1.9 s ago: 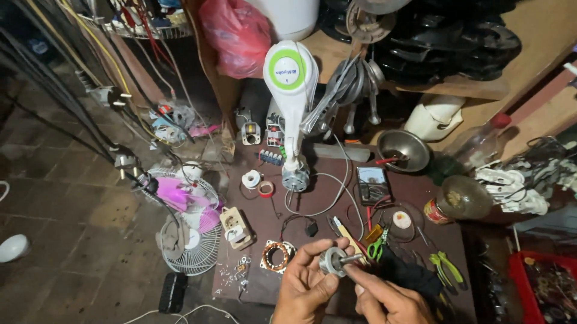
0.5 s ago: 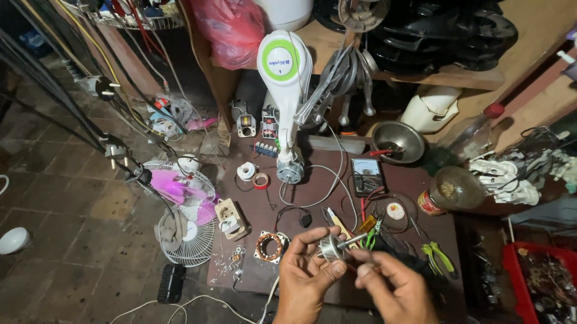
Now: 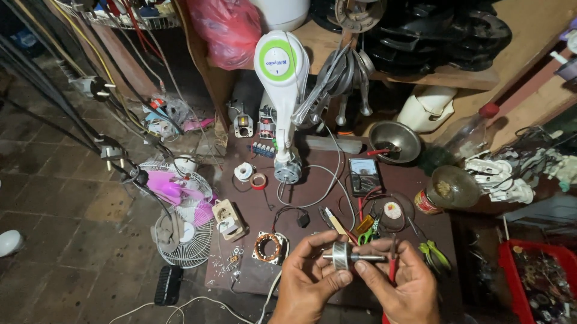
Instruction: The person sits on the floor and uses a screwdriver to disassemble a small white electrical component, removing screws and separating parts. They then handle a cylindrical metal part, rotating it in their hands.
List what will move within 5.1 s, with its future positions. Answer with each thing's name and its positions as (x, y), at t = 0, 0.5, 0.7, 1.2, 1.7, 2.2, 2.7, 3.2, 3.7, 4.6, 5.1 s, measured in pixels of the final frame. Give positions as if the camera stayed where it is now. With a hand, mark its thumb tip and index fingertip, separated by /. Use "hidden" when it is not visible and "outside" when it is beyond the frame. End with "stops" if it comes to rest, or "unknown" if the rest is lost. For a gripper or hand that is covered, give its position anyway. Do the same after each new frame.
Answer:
left hand: (353, 275)/(338, 236) (343, 265)/(331, 232) (340, 264)/(329, 231) (340, 267)/(328, 232) (338, 266)/(325, 232) (341, 269)/(329, 235) (343, 272)/(334, 243) (346, 276)/(337, 245) (348, 274)/(341, 246) (349, 272)/(347, 250) (350, 276)/(342, 249)
right hand: (361, 265)/(370, 248) (356, 267)/(373, 240) (357, 267)/(375, 245) (360, 268)/(378, 249) (356, 266)/(369, 249) (357, 268)/(360, 253) (355, 269)/(358, 253) (358, 268)/(359, 249) (360, 269)/(361, 260) (358, 281)/(359, 273) (358, 274)/(356, 262)

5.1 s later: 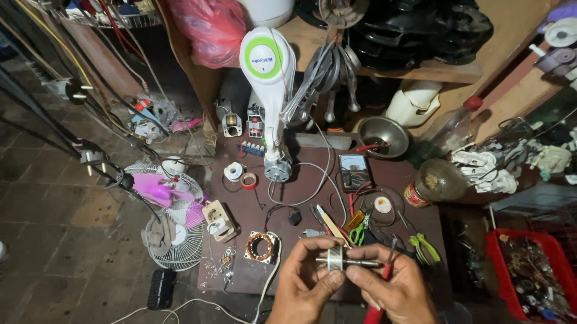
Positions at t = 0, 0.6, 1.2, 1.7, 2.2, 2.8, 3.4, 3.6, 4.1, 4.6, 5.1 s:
cylindrical metal motor rotor with shaft: (335, 259) (330, 257) (328, 255) (324, 257) (321, 258) (320, 256) (320, 253) (320, 252) (319, 252) (316, 251) (311, 249)
long red-handled screwdriver: (385, 274) (382, 275) (388, 277) (383, 276) (373, 277) (370, 274) (372, 276) (373, 276) stops
left hand: (342, 272)/(334, 246) (336, 266)/(331, 242) (330, 260)/(329, 241) (323, 252)/(326, 243) (319, 246)/(322, 248) (324, 253)/(320, 244) (324, 260)/(319, 237) (323, 262)/(321, 240) (324, 260)/(320, 238) (321, 259)/(317, 237) (317, 256)/(312, 235)
right hand: (351, 270)/(349, 258) (349, 269)/(350, 259) (352, 271)/(351, 262) (349, 271)/(345, 259) (338, 274)/(336, 258) (338, 270)/(339, 264) (341, 269)/(338, 259) stops

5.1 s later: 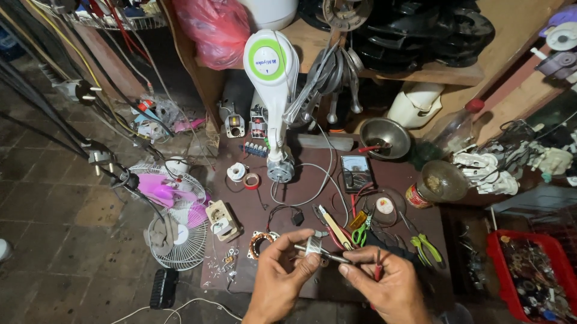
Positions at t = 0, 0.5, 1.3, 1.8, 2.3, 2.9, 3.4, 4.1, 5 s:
cylindrical metal motor rotor with shaft: (314, 248) (276, 228) (275, 231) (319, 255) (307, 247) (307, 248) (324, 259) stops
long red-handled screwdriver: (378, 272) (335, 246) (352, 261) (367, 274) (383, 268) (376, 276) (371, 304) hidden hidden
left hand: (320, 255)/(314, 235) (274, 232)/(271, 220) (276, 232)/(273, 219) (326, 276)/(317, 237) (315, 261)/(305, 230) (320, 267)/(287, 217) (339, 279)/(311, 234) (333, 270)/(306, 232) (330, 265)/(305, 240)
right hand: (344, 270)/(345, 259) (322, 265)/(324, 259) (328, 256)/(323, 247) (333, 268)/(333, 253) (354, 263)/(356, 255) (345, 272)/(339, 258) (353, 253)/(347, 244) (340, 271)/(333, 252) (339, 269)/(339, 263)

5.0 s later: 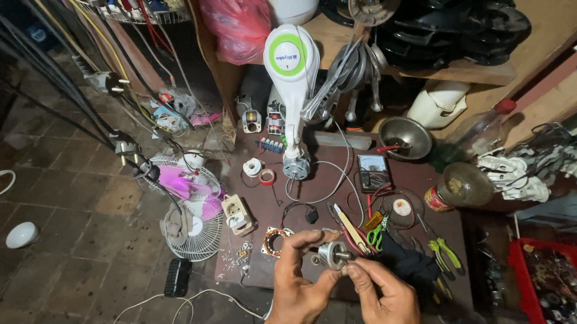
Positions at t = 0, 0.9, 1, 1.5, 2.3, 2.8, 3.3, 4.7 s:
cylindrical metal motor rotor with shaft: (334, 255) (340, 270) (338, 271) (336, 285) (335, 281) (328, 280) (331, 288) (329, 278)
long red-handled screwdriver: hidden hidden hidden (452, 286) (441, 295) (449, 286) (438, 295) (425, 289)
left hand: (345, 265)/(320, 238) (341, 286)/(342, 257) (336, 286)/(342, 252) (330, 284)/(340, 269) (327, 283)/(338, 265) (320, 277)/(333, 260) (329, 284)/(343, 273) (327, 285)/(336, 263)
right hand: (352, 269)/(352, 263) (358, 270)/(354, 269) (359, 271)/(350, 268) (358, 282)/(356, 277) (350, 294)/(351, 289) (358, 283)/(352, 274) (353, 301)/(345, 293) (344, 292)/(344, 289)

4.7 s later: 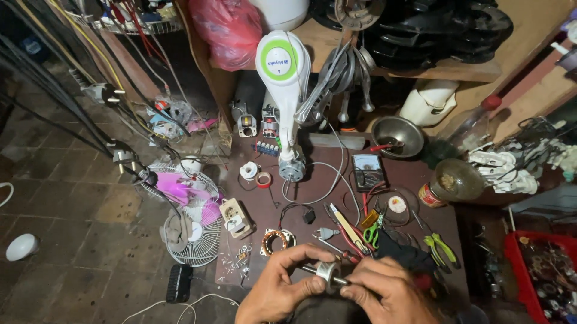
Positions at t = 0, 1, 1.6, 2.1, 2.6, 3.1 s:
cylindrical metal motor rotor with shaft: (327, 274) (306, 227) (302, 223) (291, 218) (266, 217) (255, 217)
long red-handled screwdriver: (420, 282) (385, 267) (384, 260) stops
small red-handled brush: (381, 148) (381, 148) (381, 148) (381, 148) (378, 146) (396, 157)
left hand: (324, 281)/(333, 260) (298, 231)/(303, 215) (297, 231)/(297, 215) (291, 228)/(283, 211) (259, 222)/(268, 213) (247, 221)/(260, 212)
right hand: (343, 288)/(343, 286) (381, 238)/(385, 232) (396, 232)/(401, 227) (382, 154)/(382, 154) (381, 147)/(381, 147) (401, 176)/(393, 175)

